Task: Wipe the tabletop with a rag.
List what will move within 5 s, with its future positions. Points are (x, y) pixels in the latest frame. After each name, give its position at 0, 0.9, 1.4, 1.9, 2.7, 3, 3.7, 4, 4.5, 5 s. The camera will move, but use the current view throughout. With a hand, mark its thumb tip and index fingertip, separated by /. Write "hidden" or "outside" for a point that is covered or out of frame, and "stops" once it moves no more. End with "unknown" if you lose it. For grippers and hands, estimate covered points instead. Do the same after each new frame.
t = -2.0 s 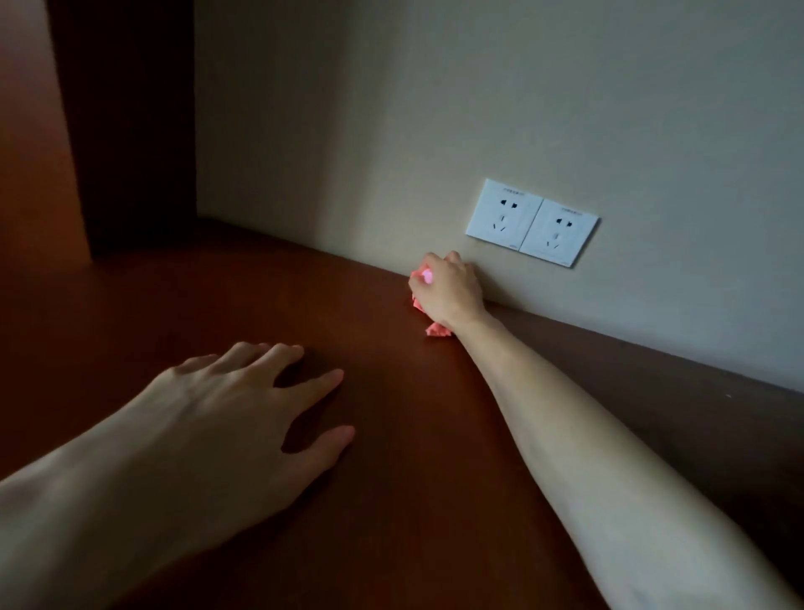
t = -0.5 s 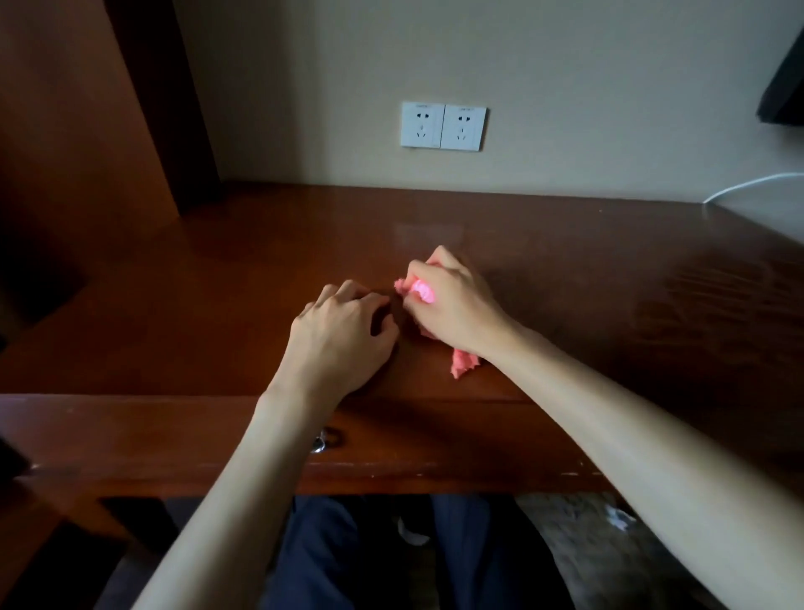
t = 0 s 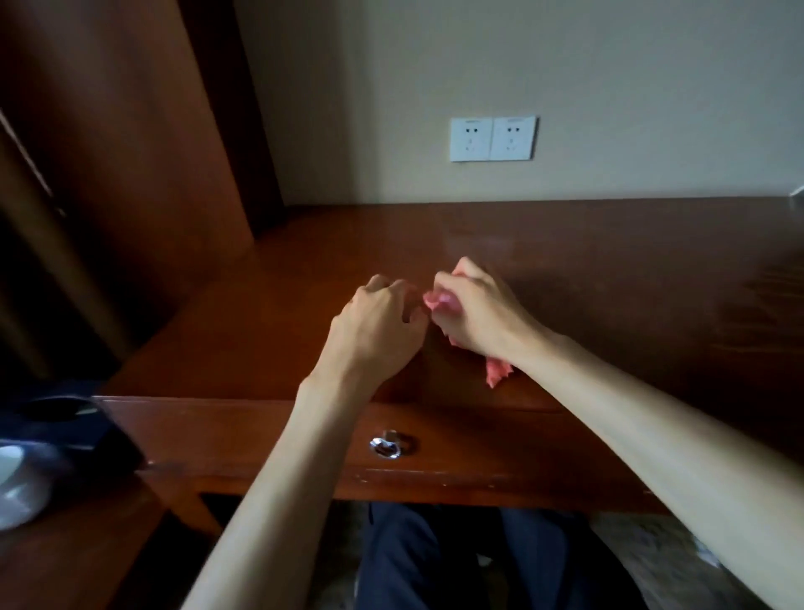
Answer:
pink rag: (447, 308) (291, 251) (249, 312) (344, 230) (529, 366) (553, 324) (524, 317) (510, 290) (523, 304) (511, 287)
left hand: (420, 306)/(423, 289) (181, 321)/(163, 317) (169, 317)/(172, 329) (179, 321)/(166, 328) (474, 331)/(462, 301) (510, 325)/(495, 294) (520, 327)/(491, 286) (521, 324)/(491, 285) (519, 323)/(491, 282) (514, 323)/(488, 283)
right hand: (434, 304)/(439, 305) (283, 241)/(290, 237) (228, 322)/(220, 320) (331, 223)/(337, 224) (503, 359)/(500, 350) (533, 312)/(532, 311) (503, 309)/(499, 300) (495, 282)/(498, 280) (503, 298)/(499, 294) (492, 280)/(493, 278)

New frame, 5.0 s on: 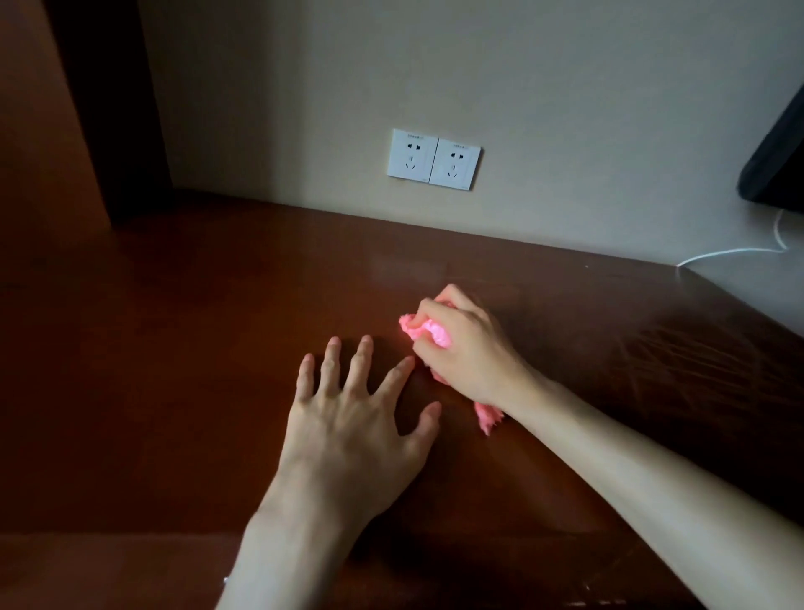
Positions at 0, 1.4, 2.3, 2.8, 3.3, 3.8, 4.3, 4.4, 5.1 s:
pink rag: (438, 340) (417, 297) (386, 227) (393, 264) (396, 262) (391, 228) (439, 335) (435, 327) (408, 226)
left hand: (441, 399)/(413, 336) (446, 403)/(417, 340) (360, 284)/(350, 259) (361, 288)/(348, 263) (355, 289)/(345, 265) (359, 286)/(347, 260) (357, 290)/(344, 265) (356, 290)/(343, 266) (355, 288)/(346, 260)
right hand: (417, 329)/(418, 325) (402, 289)/(406, 284) (380, 220)/(384, 221) (378, 259)/(383, 259) (377, 256)/(383, 259) (383, 221)/(388, 223) (417, 332)/(419, 330) (413, 322)/(417, 321) (401, 217)/(409, 216)

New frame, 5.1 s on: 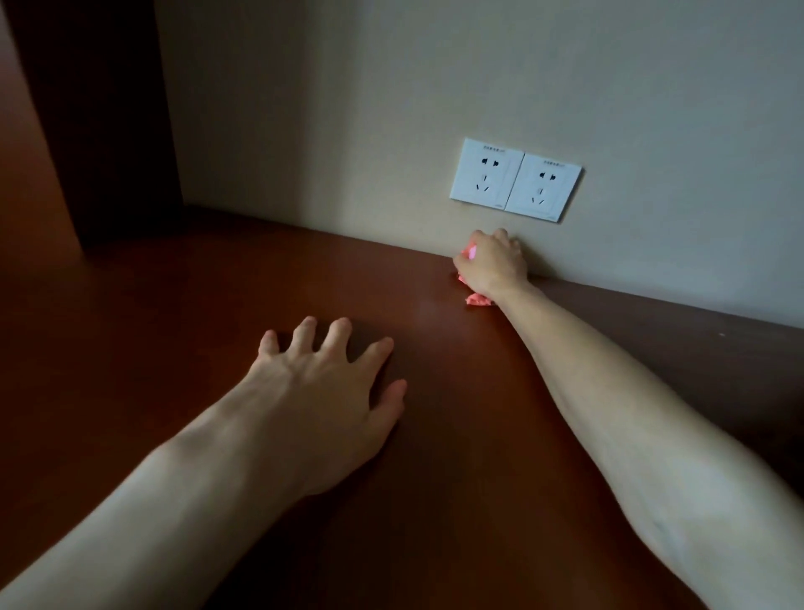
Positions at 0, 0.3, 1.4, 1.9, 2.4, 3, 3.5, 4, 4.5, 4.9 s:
pink rag: (470, 264) (495, 316) (501, 276) (593, 485) (531, 315) (550, 347) outside (549, 308) (585, 374) outside
left hand: (407, 381)/(392, 324) (410, 385)/(393, 332) (406, 382)/(392, 327) (470, 417)/(436, 347) (528, 481)/(501, 391) (554, 505)/(510, 398) (608, 528)/(552, 415) (601, 507)/(556, 402) (614, 522)/(556, 420) (645, 543)/(555, 431)
right hand: (463, 253)/(471, 252) (479, 307)/(486, 304) (493, 266)/(499, 266) (559, 466)/(561, 451) (517, 298)/(521, 304) (538, 334)/(543, 332) outside/(686, 606) (541, 295)/(544, 295) (568, 362)/(574, 357) outside

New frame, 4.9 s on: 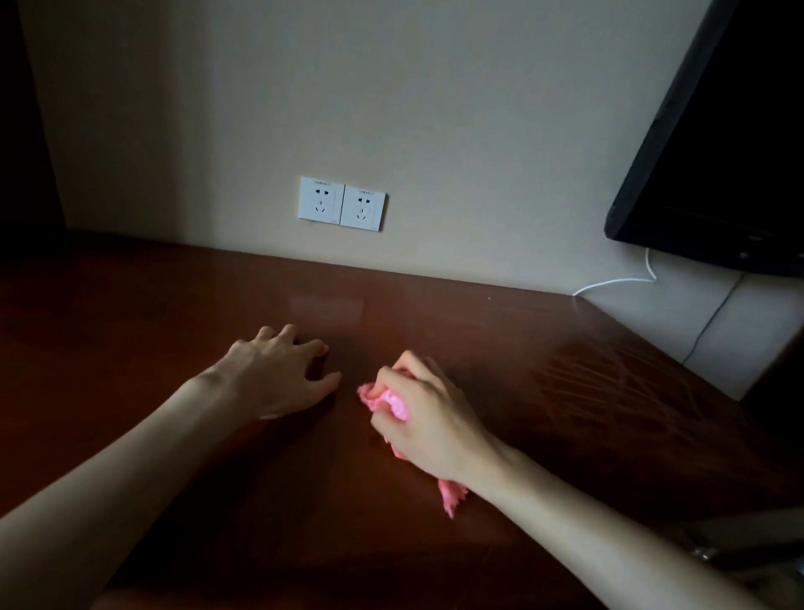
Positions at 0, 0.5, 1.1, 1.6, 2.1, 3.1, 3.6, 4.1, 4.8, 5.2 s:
pink rag: (398, 413) (381, 285) (386, 390) (389, 345) (392, 283) (436, 402) (416, 295) (433, 399) (435, 303) (430, 315)
left hand: (348, 375)/(329, 343) (349, 374)/(331, 331) (344, 380)/(330, 343) (343, 377)/(330, 342) (344, 373)/(334, 337) (394, 383)/(387, 343) (392, 381)/(389, 341) (392, 384)/(384, 349) stops
right hand: (377, 408)/(382, 401) (375, 276)/(381, 277) (365, 381)/(370, 380) (367, 335)/(376, 339) (385, 276)/(390, 279) (418, 398)/(405, 386) (409, 286)/(413, 287) (414, 389)/(413, 389) (428, 296)/(430, 300) (423, 309)/(427, 310)

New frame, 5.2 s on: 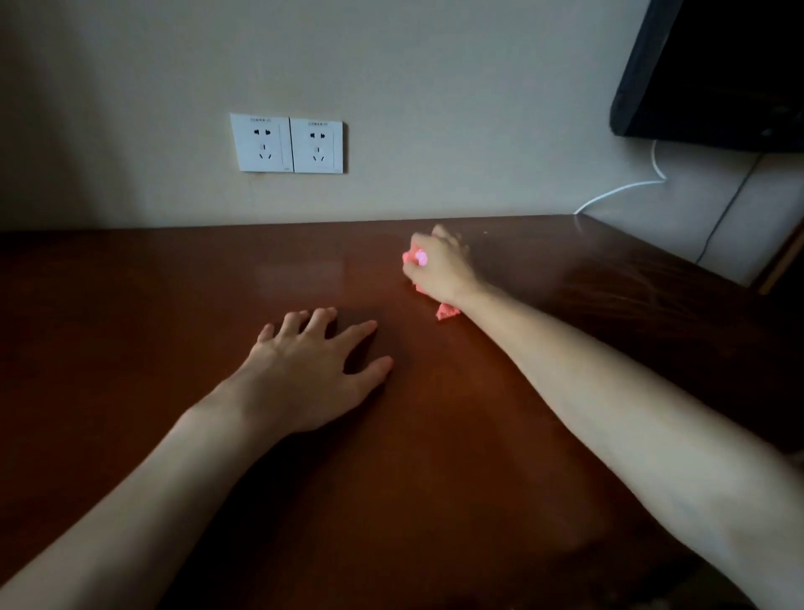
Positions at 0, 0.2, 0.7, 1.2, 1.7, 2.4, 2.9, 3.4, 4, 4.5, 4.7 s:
pink rag: (421, 265) (419, 332) (491, 323) (474, 325) (470, 353) (470, 321) (439, 250) (407, 228) (356, 239) (379, 243) (377, 258)
left hand: (394, 362)/(377, 315) (380, 353)/(374, 317) (370, 355)/(373, 319) (378, 353)/(376, 316) (375, 355)/(372, 317) (377, 355)/(371, 324) (388, 318)/(368, 281) (390, 319)/(372, 273) (388, 318)/(370, 279) stops
right hand: (411, 260)/(417, 260) (401, 329)/(410, 324) (475, 320)/(478, 316) (463, 318)/(468, 318) (449, 351)/(452, 348) (448, 316)/(453, 317) (432, 241)/(436, 242) (398, 222)/(402, 226) (347, 232)/(352, 234) (362, 236)/(371, 244) (353, 222)/(362, 217)

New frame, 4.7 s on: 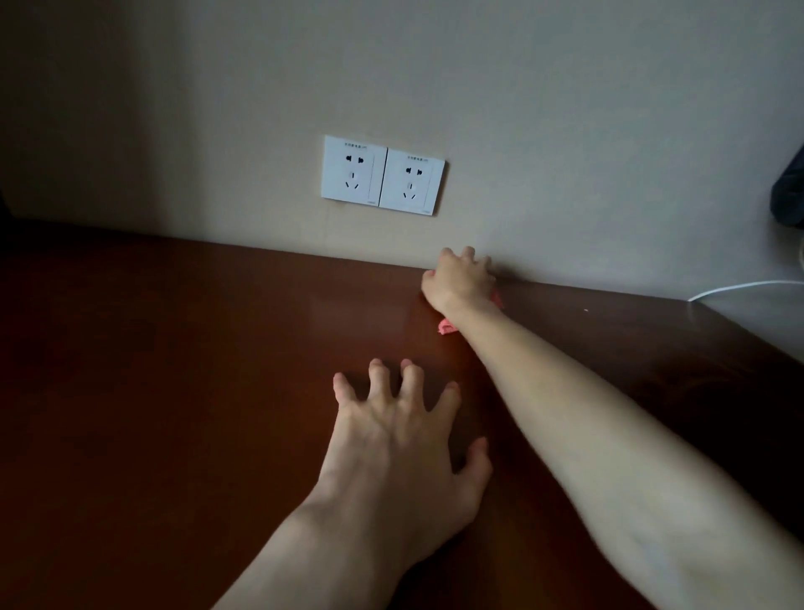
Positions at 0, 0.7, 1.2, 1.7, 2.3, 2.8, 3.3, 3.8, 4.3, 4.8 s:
pink rag: (452, 317) (505, 298) (557, 371) (614, 476) (532, 306) (644, 534) (534, 349) (520, 289) outside (524, 317)
left hand: (484, 440)/(457, 370) (487, 442)/(461, 370) (494, 449)/(462, 378) (489, 450)/(458, 383) (489, 444)/(462, 371) (500, 460)/(464, 387) (486, 446)/(457, 380) (489, 445)/(462, 374) (493, 456)/(463, 385) (484, 445)/(459, 376)
right hand: (434, 271)/(443, 267) (492, 283)/(494, 288) (547, 355)/(548, 359) (581, 452)/(599, 462) (524, 293)/(526, 296) (613, 516)/(628, 516) (513, 337)/(523, 346) (517, 281)/(520, 284) outside/(665, 605) (509, 308)/(511, 315)

